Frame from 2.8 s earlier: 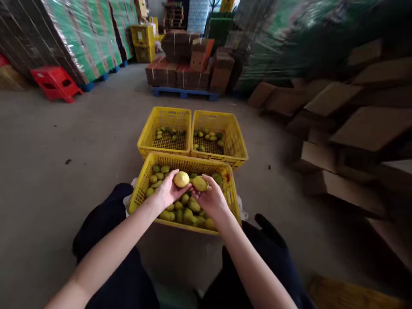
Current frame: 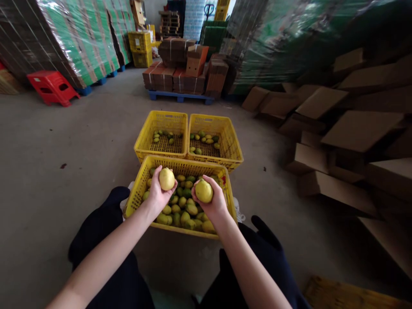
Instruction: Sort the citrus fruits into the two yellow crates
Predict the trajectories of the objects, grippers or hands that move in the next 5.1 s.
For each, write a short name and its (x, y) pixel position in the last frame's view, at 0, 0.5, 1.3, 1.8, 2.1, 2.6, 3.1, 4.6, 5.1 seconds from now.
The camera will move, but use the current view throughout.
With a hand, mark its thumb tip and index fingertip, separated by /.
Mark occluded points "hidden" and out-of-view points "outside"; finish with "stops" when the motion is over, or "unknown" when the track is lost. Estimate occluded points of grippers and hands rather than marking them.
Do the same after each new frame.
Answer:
pale yellow lemon: (167, 179) (166, 179) (170, 184) (166, 190) (165, 186) (167, 192) (171, 201) (171, 183) (174, 189)
yellow-green lemon: (203, 191) (201, 190) (197, 190) (195, 192) (195, 190) (196, 191) (197, 201) (186, 184) (184, 180)
left hand: (163, 167)/(165, 169) (162, 166)/(167, 171) (168, 172)/(174, 175) (160, 178)/(169, 177) (161, 175)/(164, 178) (164, 176)/(171, 181) (172, 180)/(179, 186) (167, 174)/(175, 175) (168, 174)/(182, 169)
right hand: (202, 173)/(201, 181) (202, 176)/(200, 180) (197, 179)/(194, 181) (196, 178)/(189, 180) (194, 180)/(192, 182) (195, 175)/(193, 183) (194, 182)/(189, 197) (186, 180)/(186, 177) (168, 198)/(173, 179)

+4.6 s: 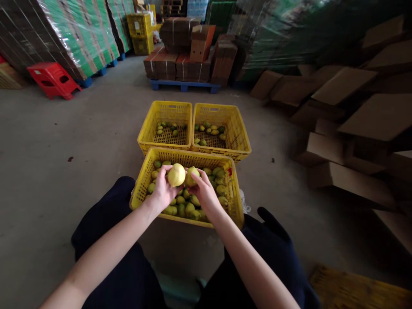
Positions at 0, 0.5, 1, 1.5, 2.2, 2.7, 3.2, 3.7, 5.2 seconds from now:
pale yellow lemon: (176, 175) (179, 181) (185, 186) (185, 182) (186, 182) (191, 180) (197, 176) (196, 176) (205, 169)
yellow-green lemon: (192, 176) (189, 172) (167, 179) (168, 181) (168, 181) (174, 178) (175, 169) (175, 169) (187, 166)
left hand: (172, 166)/(180, 167) (172, 166)/(187, 161) (162, 161)/(165, 169) (164, 161)/(174, 174) (166, 164)/(174, 178) (166, 166)/(177, 166) (170, 163)/(181, 164) (170, 162)/(183, 168) (188, 167)/(188, 158)
right hand: (191, 172)/(191, 169) (173, 190)/(178, 171) (178, 200)/(182, 174) (187, 188)/(183, 172) (190, 188)/(183, 173) (186, 180)/(190, 178) (199, 168)/(191, 179) (197, 169)/(190, 177) (200, 177)/(204, 160)

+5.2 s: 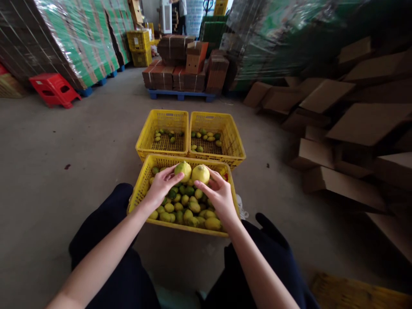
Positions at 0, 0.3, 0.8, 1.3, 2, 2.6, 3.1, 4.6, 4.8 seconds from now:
pale yellow lemon: (200, 175) (201, 175) (198, 172) (203, 180) (207, 187) (205, 184) (205, 181) (201, 188) (204, 187)
yellow-green lemon: (183, 172) (184, 170) (181, 170) (187, 175) (183, 173) (182, 174) (185, 177) (175, 181) (176, 182)
left hand: (185, 173)/(184, 165) (177, 168)/(178, 165) (182, 169)/(184, 167) (182, 173)/(182, 171) (176, 169)/(182, 170) (187, 176)/(187, 168) (192, 187)/(190, 167) (173, 168)/(180, 169) (175, 170)/(182, 170)
right hand: (196, 182)/(199, 166) (202, 178)/(204, 170) (207, 172)/(200, 171) (206, 173)/(199, 175) (205, 183)/(199, 175) (196, 185)/(197, 171) (199, 185)/(203, 170) (204, 172)/(198, 173) (206, 176)/(200, 172)

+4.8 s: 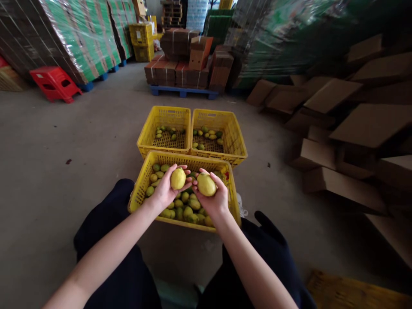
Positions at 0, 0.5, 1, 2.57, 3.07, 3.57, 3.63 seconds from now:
pale yellow lemon: (206, 185) (202, 183) (204, 181) (222, 179) (196, 214) (220, 141) (219, 134)
left hand: (176, 167)/(184, 167) (170, 166)/(174, 165) (172, 170)/(176, 166) (166, 175)/(164, 175) (161, 203)/(158, 207) stops
right hand: (208, 174)/(202, 169) (206, 170)/(206, 170) (209, 171)/(209, 170) (240, 182)/(237, 172) (193, 211)/(190, 210) (229, 150)/(222, 150) (226, 154)/(220, 153)

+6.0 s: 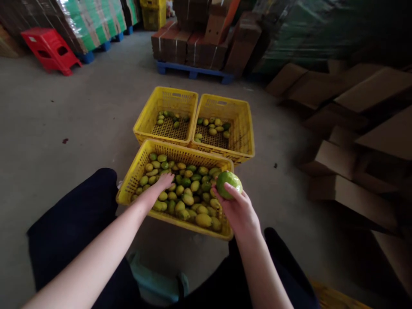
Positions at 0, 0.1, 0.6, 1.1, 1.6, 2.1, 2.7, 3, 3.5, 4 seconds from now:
large green lemon: (229, 185) (231, 187) (239, 185) (212, 184) (199, 170) (196, 169) (200, 170) (194, 178) (184, 174) hidden
small yellow lemon: (182, 166) (182, 166) (192, 170) (167, 149) (167, 154) (171, 164) (175, 166) (174, 170) (169, 167) (180, 178)
left hand: (176, 182)/(175, 176) (183, 179)/(183, 172) (193, 172)/(194, 167) (155, 147)/(171, 149) (160, 166)/(169, 152) (170, 180)/(173, 155) (169, 175)/(178, 158) (170, 156)/(177, 172) (173, 161)/(171, 163) (178, 184)/(184, 167)
right hand: (225, 182)/(226, 177) (228, 184)/(228, 179) (237, 180)/(237, 176) (208, 184)/(210, 174) (198, 172)/(195, 163) (183, 177)/(199, 155) (195, 168)/(199, 160) (199, 160)/(187, 185) (186, 165)/(183, 161) unknown

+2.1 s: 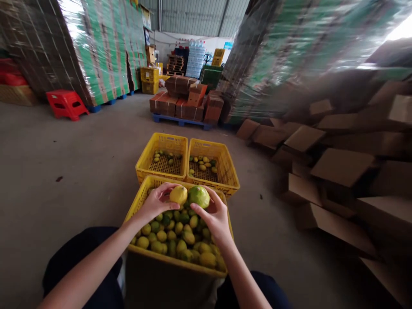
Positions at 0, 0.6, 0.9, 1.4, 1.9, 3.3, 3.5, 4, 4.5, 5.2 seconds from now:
large green lemon: (198, 197) (202, 198) (197, 206) (188, 204) hidden (172, 189) (176, 191) (178, 198) (177, 198) (174, 201)
small yellow lemon: (178, 195) (182, 197) (180, 201) (176, 198) (188, 206) (200, 204) (201, 195) (198, 200) (198, 200) (191, 206)
left hand: (180, 208)/(179, 187) (180, 203)/(183, 190) (177, 188)/(181, 203) (181, 193)/(177, 195) (188, 210)/(189, 197) (172, 185)/(179, 186) (183, 202)/(177, 181) (185, 211)/(182, 187) (186, 212)/(180, 187) (170, 189)/(178, 196)
right hand: (190, 204)/(199, 187) (199, 196)/(199, 191) (200, 191)/(192, 213) (190, 196)/(186, 193) unknown

